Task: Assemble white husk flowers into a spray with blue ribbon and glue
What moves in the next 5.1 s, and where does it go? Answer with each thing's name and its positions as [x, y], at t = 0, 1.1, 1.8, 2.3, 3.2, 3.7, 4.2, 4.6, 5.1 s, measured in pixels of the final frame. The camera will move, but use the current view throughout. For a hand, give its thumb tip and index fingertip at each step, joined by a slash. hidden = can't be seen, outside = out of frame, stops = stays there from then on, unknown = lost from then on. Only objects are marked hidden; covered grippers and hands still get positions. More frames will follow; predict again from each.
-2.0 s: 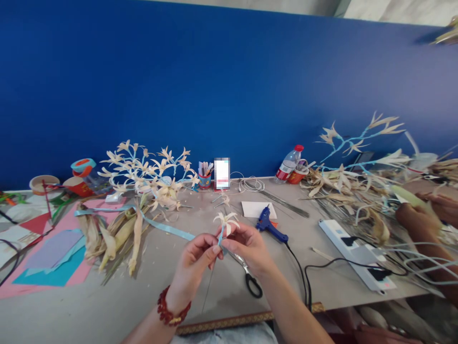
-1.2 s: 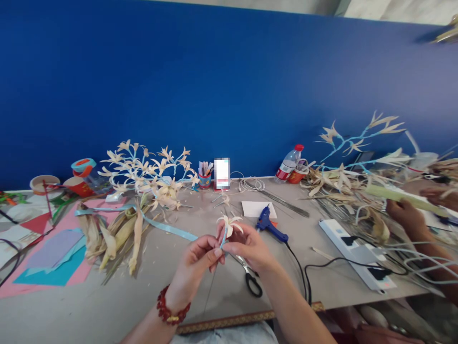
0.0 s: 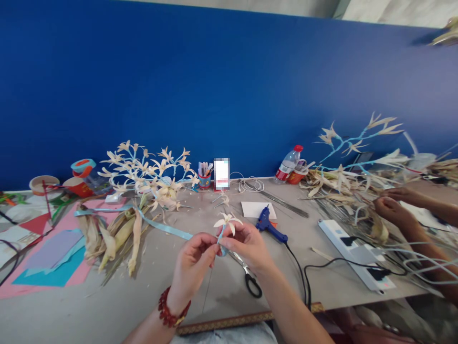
white husk flower on ribbon-wrapped wire stem: [226, 224] [226, 226] [229, 223] [232, 224] [228, 223] [230, 221] [235, 222] [237, 225] [233, 221]

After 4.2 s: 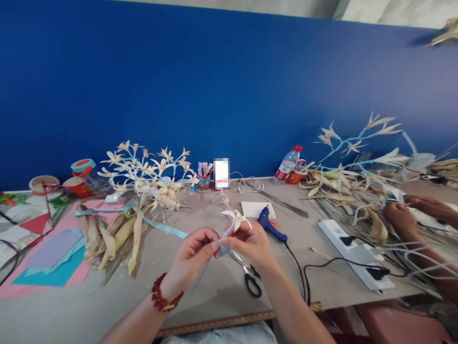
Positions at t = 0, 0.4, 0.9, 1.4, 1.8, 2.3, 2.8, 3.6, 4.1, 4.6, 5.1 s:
white husk flower on ribbon-wrapped wire stem: [234, 222] [236, 224] [233, 220] [231, 219] [230, 221] [232, 222] [231, 223] [217, 224] [210, 222] [205, 223] [206, 222]
left hand: [218, 241]/[218, 246] [219, 241]/[219, 242] [222, 241]/[220, 243] [220, 241]/[218, 243] [219, 241]/[217, 242] [220, 242]/[218, 244] [220, 243]/[219, 245] [218, 234]/[219, 233] [214, 230]/[214, 230] [211, 230]/[212, 231] [213, 231]/[215, 233]
right hand: [222, 241]/[226, 239] [222, 240]/[226, 240] [223, 239]/[225, 239] [222, 239]/[223, 239] [221, 242]/[223, 242] [222, 244]/[224, 245] [222, 243]/[226, 248] [214, 240]/[226, 248] [212, 242]/[216, 245] stops

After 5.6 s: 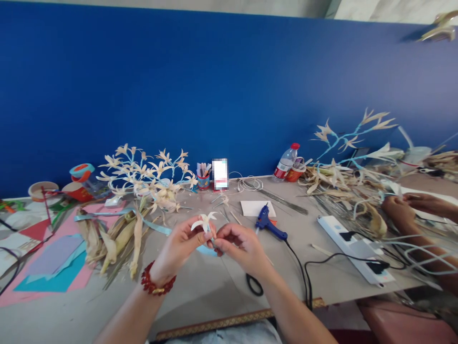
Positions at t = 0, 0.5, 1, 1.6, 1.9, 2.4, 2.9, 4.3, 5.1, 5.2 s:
white husk flower on ribbon-wrapped wire stem: [205, 223] [206, 224] [207, 222] [209, 219] [208, 217] [208, 218] [208, 217] [205, 228] [199, 215] [198, 214]
left hand: [213, 232]/[214, 233] [213, 232]/[214, 236] [214, 233]/[212, 235] [213, 232]/[212, 233] [212, 229]/[210, 231] [211, 231]/[211, 232] [211, 232]/[211, 238] [207, 242]/[207, 243] [200, 230]/[200, 232] [200, 229]/[200, 230]

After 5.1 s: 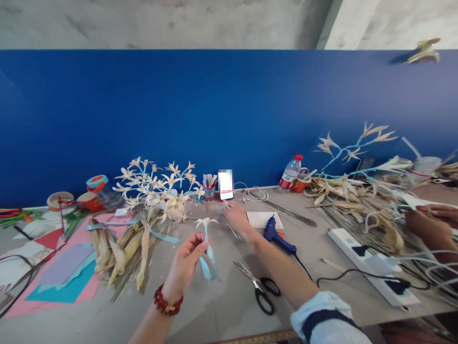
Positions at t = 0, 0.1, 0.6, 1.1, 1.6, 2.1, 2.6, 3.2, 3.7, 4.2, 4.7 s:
white husk flower on ribbon-wrapped wire stem: [206, 226] [205, 224] [204, 222] [211, 222] [214, 226] [213, 228] [215, 228] [213, 228] [217, 230] [210, 226] [208, 225]
white husk flower on short stem: [224, 209] [224, 209] [222, 205] [225, 215] [237, 222] [235, 223] [235, 222] [233, 225] [228, 226] [222, 220] [220, 219]
long light blue ribbon: [170, 239] [170, 239] [169, 239] [174, 239] [178, 239] [180, 239] [180, 239] [180, 239] stops
left hand: [207, 240]/[207, 242] [207, 239]/[207, 241] [207, 238]/[206, 239] [213, 238]/[213, 240] [216, 245]/[215, 246] [218, 245]/[216, 245] [220, 246]/[218, 246] [218, 246]/[216, 247] [222, 248]/[219, 248] [216, 242]/[212, 241] [216, 242]/[211, 241]

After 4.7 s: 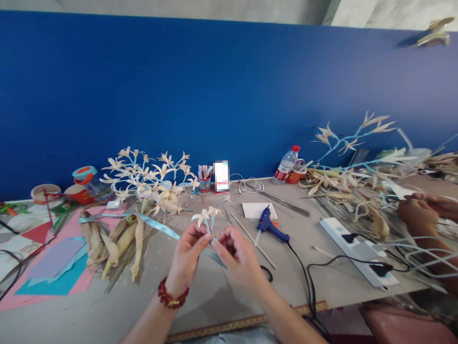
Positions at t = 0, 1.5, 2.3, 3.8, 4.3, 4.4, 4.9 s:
white husk flower on ribbon-wrapped wire stem: [203, 218] [205, 220] [201, 219] [198, 224] [196, 226] stops
white husk flower on short stem: [213, 214] [212, 216] [207, 215] [204, 220] [202, 221] stops
left hand: [211, 235]/[206, 234] [213, 236]/[208, 236] [211, 236]/[206, 237] [211, 244]/[212, 243] stops
right hand: [214, 243]/[219, 245] [215, 247]/[216, 257] [215, 248]/[216, 255] [215, 256]/[218, 261] [217, 249]/[215, 255] stops

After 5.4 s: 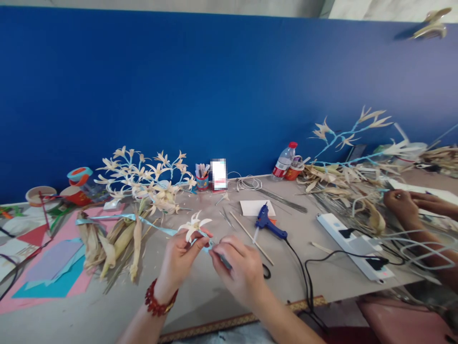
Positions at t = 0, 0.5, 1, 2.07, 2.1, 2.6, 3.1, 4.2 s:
blue hot glue gun: [267, 223] [267, 223] [267, 222] [271, 249] [268, 252] [256, 259] hidden [258, 261]
right hand: [216, 251]/[214, 255] [218, 260]/[216, 264] [272, 231]/[269, 219] [265, 260]/[257, 259] [262, 263]/[255, 262] [253, 273]/[250, 273] unknown

